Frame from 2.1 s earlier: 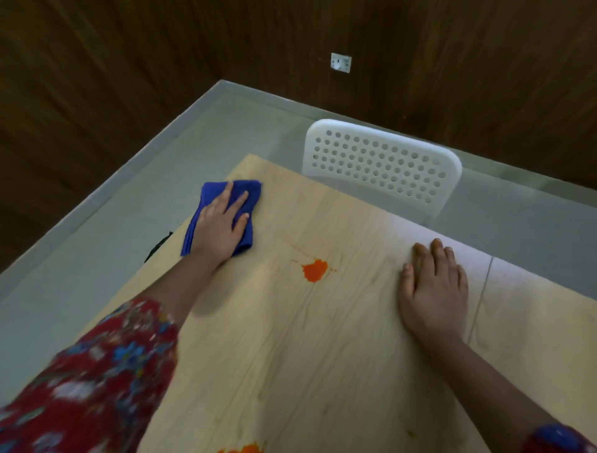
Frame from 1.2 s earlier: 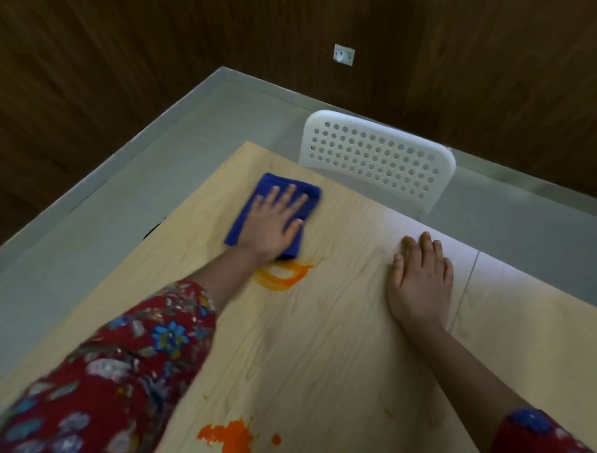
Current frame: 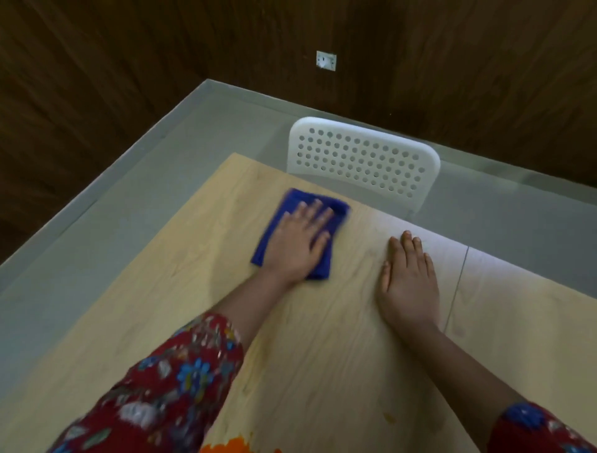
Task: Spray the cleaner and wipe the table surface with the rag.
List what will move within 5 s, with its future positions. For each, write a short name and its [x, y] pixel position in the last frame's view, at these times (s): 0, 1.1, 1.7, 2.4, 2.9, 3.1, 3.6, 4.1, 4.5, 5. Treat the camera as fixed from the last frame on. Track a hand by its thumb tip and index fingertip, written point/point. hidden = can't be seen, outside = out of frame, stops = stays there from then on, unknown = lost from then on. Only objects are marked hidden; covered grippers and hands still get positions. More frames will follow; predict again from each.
blue cloth rag: [300, 233] [185, 225] [262, 195] [446, 305] [408, 312] [342, 290] [156, 258] [292, 325] [286, 283] [347, 314]
left hand: [326, 234]/[326, 210] [203, 220]/[200, 197] [287, 193]/[280, 171] [480, 324]/[482, 288] [439, 326]/[440, 288] [368, 305]/[372, 273] [176, 252]/[176, 228] [317, 342]/[325, 305] [315, 286]/[309, 253] [381, 326]/[377, 287]
right hand: [388, 262]/[396, 237] [390, 264]/[397, 239] [411, 261]/[434, 228] [563, 342]/[578, 317] [491, 327]/[496, 296] [454, 322]/[462, 294] [350, 305]/[362, 275] [381, 308]/[383, 279] [484, 416]/[486, 380] [532, 430]/[536, 392]

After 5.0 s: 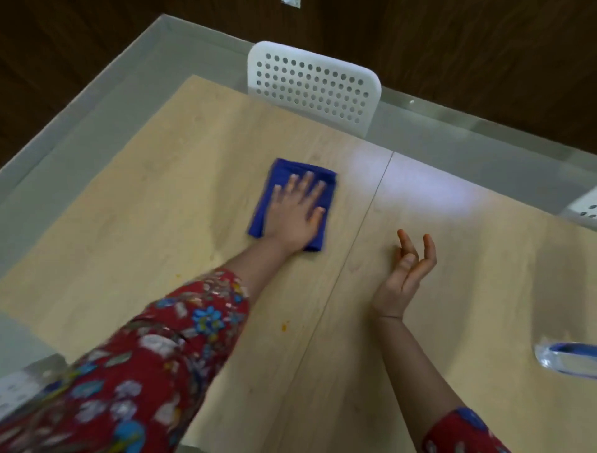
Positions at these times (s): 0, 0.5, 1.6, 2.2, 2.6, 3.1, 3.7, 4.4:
blue cloth rag: [294, 204] [290, 259] [169, 218] [206, 231] [83, 210] [156, 255] [246, 315] [219, 363]
left hand: [319, 209]/[319, 183] [319, 261]/[310, 230] [193, 213]/[186, 189] [227, 235]/[232, 207] [102, 207]/[106, 185] [178, 264]/[186, 233] [258, 331]/[276, 301] [233, 377]/[249, 341]
right hand: [411, 254]/[420, 237] [389, 250]/[381, 233] [272, 274]/[280, 249] [268, 268]/[287, 240] [234, 257]/[258, 230] [238, 259]/[254, 233] [315, 309]/[316, 283] [349, 350]/[363, 321]

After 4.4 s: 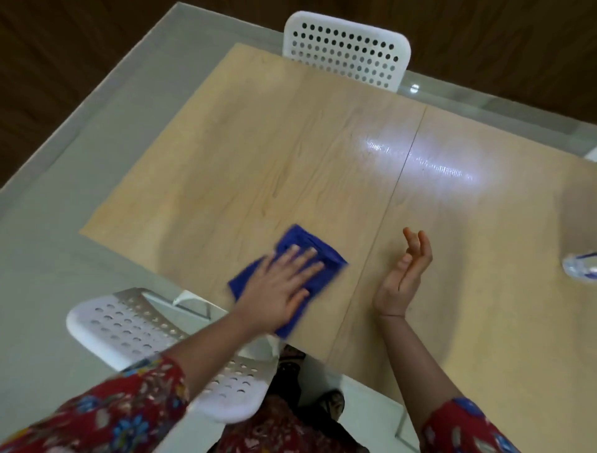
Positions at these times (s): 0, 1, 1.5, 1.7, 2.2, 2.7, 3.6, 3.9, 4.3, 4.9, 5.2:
blue cloth rag: [289, 278] [120, 214] [189, 247] [108, 217] [104, 212] [196, 224] [231, 234] [284, 294] [311, 269] [321, 265] [328, 199]
left hand: [302, 289]/[314, 260] [142, 213]/[137, 190] [208, 254]/[215, 227] [128, 213]/[128, 194] [116, 211]/[128, 191] [213, 236]/[227, 213] [257, 235]/[252, 209] [302, 307]/[314, 278] [329, 255]/[315, 228] [195, 266]/[182, 248] [179, 262]/[165, 243]
right hand: [408, 253]/[416, 235] [271, 247]/[277, 224] [274, 248]/[278, 222] [273, 248]/[279, 222] [276, 244]/[282, 218] [280, 242]/[286, 218] [383, 274]/[371, 264] [406, 297]/[395, 290] [350, 244]/[337, 233] [292, 288]/[276, 256] [301, 210]/[297, 185]

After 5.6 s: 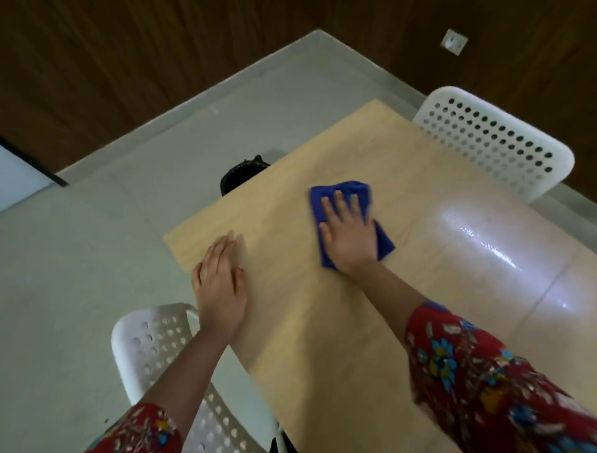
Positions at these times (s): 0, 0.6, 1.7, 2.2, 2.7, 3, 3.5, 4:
blue cloth rag: [349, 224] [362, 182] [483, 375] [532, 426] outside outside outside outside
left hand: [236, 267]/[232, 242] [311, 245]/[308, 221] [428, 346]/[427, 305] [452, 406]/[454, 362] [454, 398]/[450, 359] outside/[480, 445] outside outside
right hand: [323, 220]/[324, 198] [344, 181]/[342, 162] [455, 373]/[455, 337] [501, 416]/[504, 377] outside/[492, 426] outside outside outside

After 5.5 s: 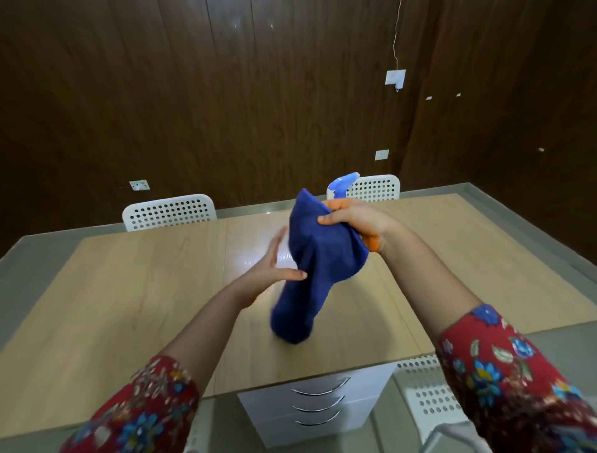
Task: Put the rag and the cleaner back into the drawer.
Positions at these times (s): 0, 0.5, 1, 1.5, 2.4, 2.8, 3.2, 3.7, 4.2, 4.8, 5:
blue cloth rag: [315, 262] [301, 307] [307, 283] [293, 300] [293, 292] [301, 350] [295, 282] [311, 323] [290, 355] [232, 396] [227, 401]
white drawer with metal handle: [319, 385] [319, 385] [319, 385] [319, 385] [319, 385] [319, 385] [319, 385] [319, 385] [319, 385] [327, 387] [332, 390]
left hand: [307, 272]/[293, 231] [310, 263]/[308, 267] [263, 245]/[267, 247] [262, 284]/[263, 281] [249, 280]/[258, 267] [274, 341]/[280, 328] [250, 264]/[264, 249] [251, 312]/[254, 317] [268, 328]/[281, 334] [222, 377]/[217, 376] [212, 381]/[209, 377]
right hand: [318, 221]/[310, 216] [352, 258]/[324, 274] [334, 245]/[335, 240] [319, 286]/[313, 276] [322, 286]/[314, 282] [320, 328]/[312, 318] [332, 277]/[318, 266] [327, 289]/[308, 298] [295, 318]/[289, 324] [314, 405]/[310, 387] [305, 404]/[317, 405]

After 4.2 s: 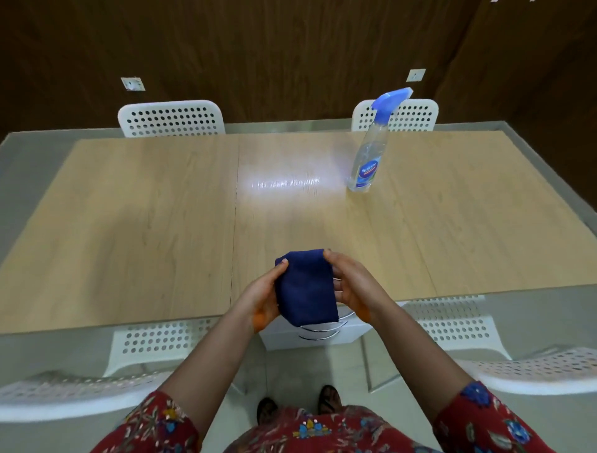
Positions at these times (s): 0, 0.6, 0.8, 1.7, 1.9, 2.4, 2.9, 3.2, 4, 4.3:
blue cloth rag: [306, 286] [245, 315] [240, 319] [325, 357] [320, 360] [303, 362] stops
clear spray bottle with blue trigger: [372, 148] [372, 148] [372, 148] [372, 148] [372, 148] [372, 148] [372, 147] [371, 153] [333, 341] [327, 345]
white drawer with metal handle: [340, 318] [336, 315] [340, 318] [337, 366] stops
left hand: [290, 261]/[301, 267] [240, 302]/[234, 299] [230, 305]/[225, 299] [280, 336]/[279, 336] [256, 325]/[259, 320] [292, 266]/[290, 250] [311, 241]/[303, 228] [308, 242]/[303, 226] [239, 324]/[240, 303] [257, 322]/[257, 296]
right hand: [322, 254]/[313, 258] [323, 330]/[320, 314] [316, 329]/[325, 330] [332, 346]/[330, 356] [328, 352]/[325, 360] [360, 298]/[354, 302] [352, 172]/[384, 163] [348, 178]/[372, 165] [363, 378]/[359, 332] [362, 368]/[354, 325]

